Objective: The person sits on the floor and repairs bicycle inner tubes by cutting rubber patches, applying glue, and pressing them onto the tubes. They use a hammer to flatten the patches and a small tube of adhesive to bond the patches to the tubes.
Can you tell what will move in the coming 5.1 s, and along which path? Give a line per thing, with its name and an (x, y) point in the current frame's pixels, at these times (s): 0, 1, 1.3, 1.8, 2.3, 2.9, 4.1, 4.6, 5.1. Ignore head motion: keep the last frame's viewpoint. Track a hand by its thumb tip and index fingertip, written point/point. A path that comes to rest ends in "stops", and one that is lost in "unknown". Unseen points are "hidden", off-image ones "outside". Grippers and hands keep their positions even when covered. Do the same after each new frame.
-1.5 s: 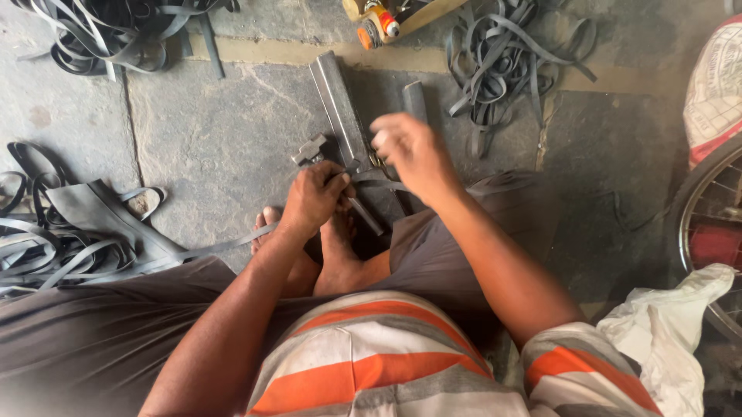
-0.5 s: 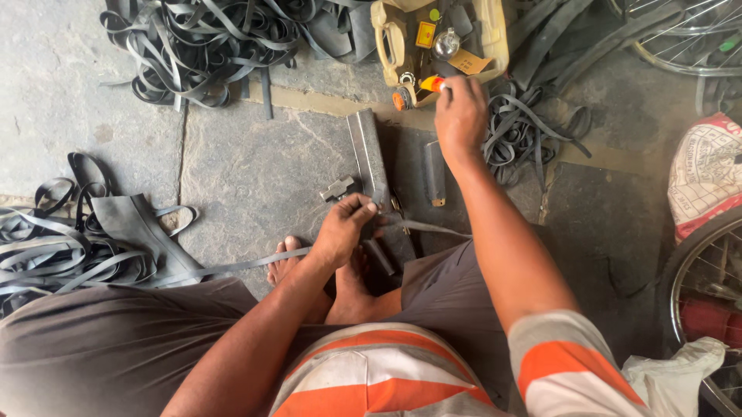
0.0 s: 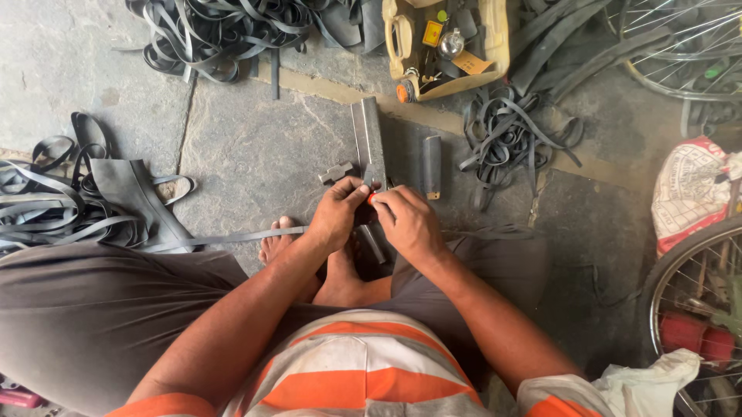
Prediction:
yellow and red glue tube: (373, 199) (348, 207) (348, 206) (348, 202) (354, 204) (396, 189) (400, 136) (396, 138) (392, 141)
long grey rubber strip: (369, 185) (344, 184) (343, 183) (339, 178) (353, 175) (382, 207) (368, 156) stops
left hand: (366, 185)/(371, 190) (340, 195)/(343, 200) (340, 193)/(346, 196) (337, 185)/(344, 189) (350, 184)/(359, 190) (377, 211)/(378, 219) (366, 158)/(366, 160) stops
right hand: (379, 201)/(380, 197) (354, 207)/(370, 210) (354, 209)/(370, 205) (367, 196)/(369, 190) (374, 179)/(382, 170) (403, 174)/(393, 183) (397, 132)/(407, 122) (393, 138)/(407, 126) (389, 142)/(401, 129)

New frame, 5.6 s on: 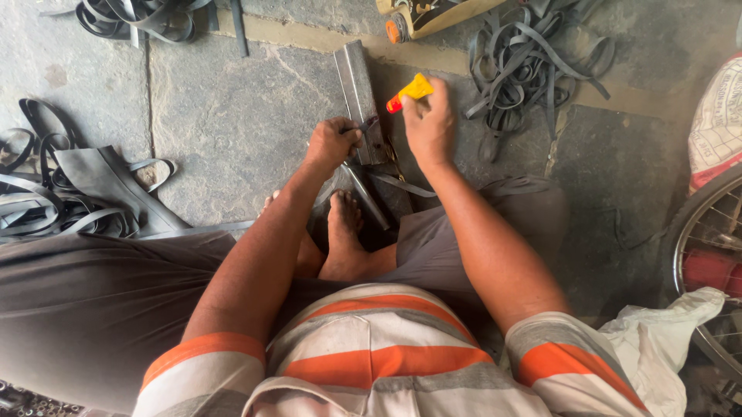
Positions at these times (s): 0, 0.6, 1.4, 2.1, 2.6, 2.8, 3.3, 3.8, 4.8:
yellow and red glue tube: (409, 94) (383, 141) (347, 165) (347, 171) (354, 167) (355, 165) (434, 49) (425, 21) (425, 21)
long grey rubber strip: (366, 124) (379, 121) (338, 147) (341, 150) (348, 147) (348, 142) (351, 136) (364, 154) (367, 120)
left hand: (362, 130)/(361, 127) (372, 126)/(376, 125) (333, 156)/(336, 155) (334, 160)/(339, 160) (343, 157)/(346, 158) (342, 155)/(344, 154) (346, 144)/(348, 144) (359, 160)/(360, 160) (366, 121)/(363, 119)
right hand: (405, 94)/(423, 74) (387, 115)/(376, 111) (363, 172)/(362, 162) (363, 179)/(363, 174) (369, 156)/(382, 158) (370, 161)/(370, 148) (453, 42)/(461, 37) (440, 71)/(456, 59) (396, 139)/(374, 110)

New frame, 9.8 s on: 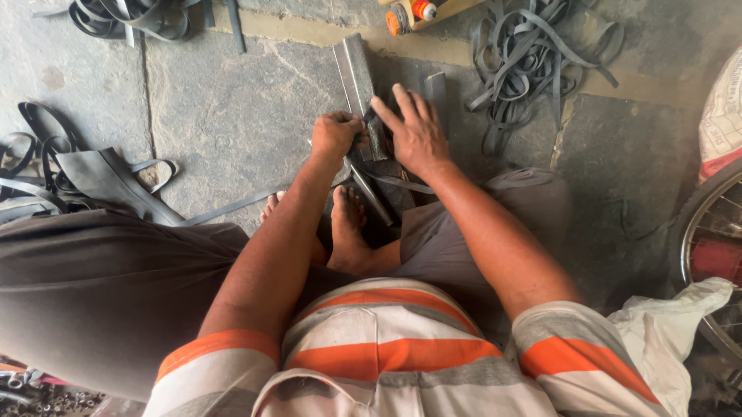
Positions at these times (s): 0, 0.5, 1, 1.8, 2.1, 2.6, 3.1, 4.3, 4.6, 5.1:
long grey rubber strip: (368, 116) (358, 103) (350, 112) (337, 149) (288, 137) (301, 152) (283, 137) (305, 142) (300, 139) (309, 142)
left hand: (363, 119)/(363, 121) (356, 105)/(356, 107) (350, 125)/(351, 123) (325, 147)/(322, 142) (285, 151)/(281, 144) (299, 172)/(297, 166) (287, 154)/(286, 150) (304, 159)/(302, 155) (308, 160)/(305, 155) (299, 156)/(294, 151)
right hand: (401, 124)/(378, 101) (390, 148)/(385, 128) (347, 221)/(346, 188) (323, 252)/(313, 192) (334, 295)/(310, 249) (339, 269)/(320, 238) (314, 269)/(300, 239) (323, 248)/(313, 224) (323, 245)/(317, 218) (310, 263)/(304, 205)

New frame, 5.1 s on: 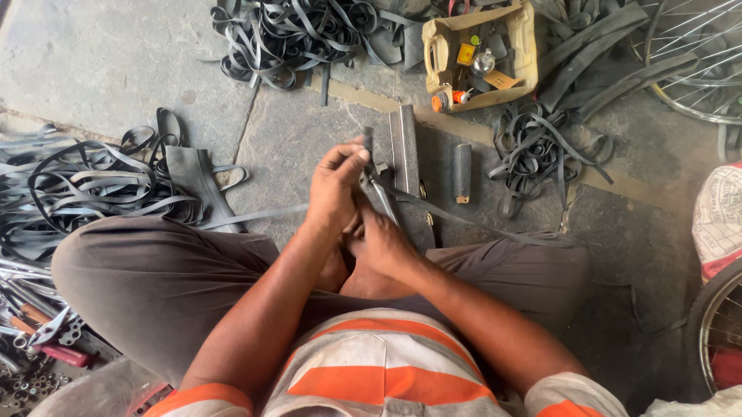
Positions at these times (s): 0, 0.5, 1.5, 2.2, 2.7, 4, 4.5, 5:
long grey rubber strip: (368, 145) (347, 135) (403, 178) (414, 189) (409, 188) (397, 192) stops
left hand: (358, 154)/(355, 150) (342, 149)/(340, 145) (391, 184)/(393, 182) (402, 191)/(401, 186) (402, 193)/(399, 188) (385, 198)/(394, 187) stops
right hand: (344, 244)/(352, 192) (343, 268)/(339, 228) (419, 182)/(407, 178) (415, 195)/(414, 184) (412, 195)/(414, 188) (404, 193)/(408, 188) (402, 192)/(407, 187) (395, 191)/(416, 183)

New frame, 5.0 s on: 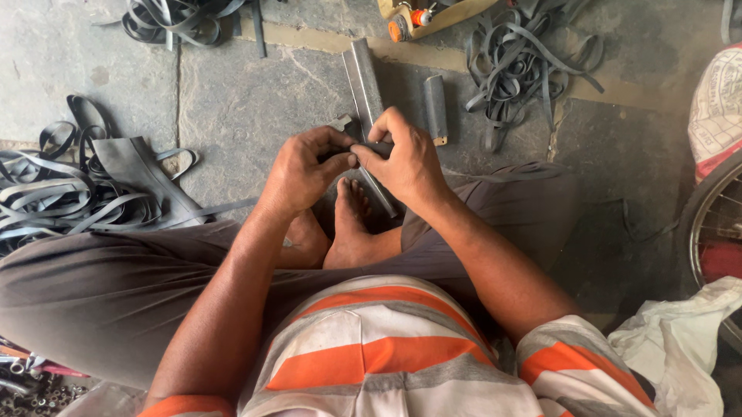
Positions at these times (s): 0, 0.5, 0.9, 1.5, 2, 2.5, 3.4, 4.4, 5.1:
metal-handled hammer: (369, 178) (369, 178) (369, 178) (356, 164) (414, 148) (400, 83) (388, 98) (386, 97) (400, 171)
long grey rubber strip: (357, 148) (386, 152) (379, 105) (376, 100) (373, 90) (367, 93) (363, 95) (365, 95) (359, 78)
left hand: (352, 161)/(350, 148) (370, 158)/(364, 159) (378, 105)/(374, 101) (374, 103)/(359, 106) (371, 94)/(360, 106) (366, 93)/(363, 97) (365, 95)/(365, 95) (362, 99)/(364, 95) (349, 85)/(351, 79)
right hand: (357, 149)/(378, 136) (476, 136)/(476, 123) (415, 136)/(423, 130) (347, 160)/(352, 149) (401, 143)/(402, 145) (392, 87)/(405, 89) (384, 107)/(397, 103) (381, 107)/(394, 106) (380, 165)/(382, 165)

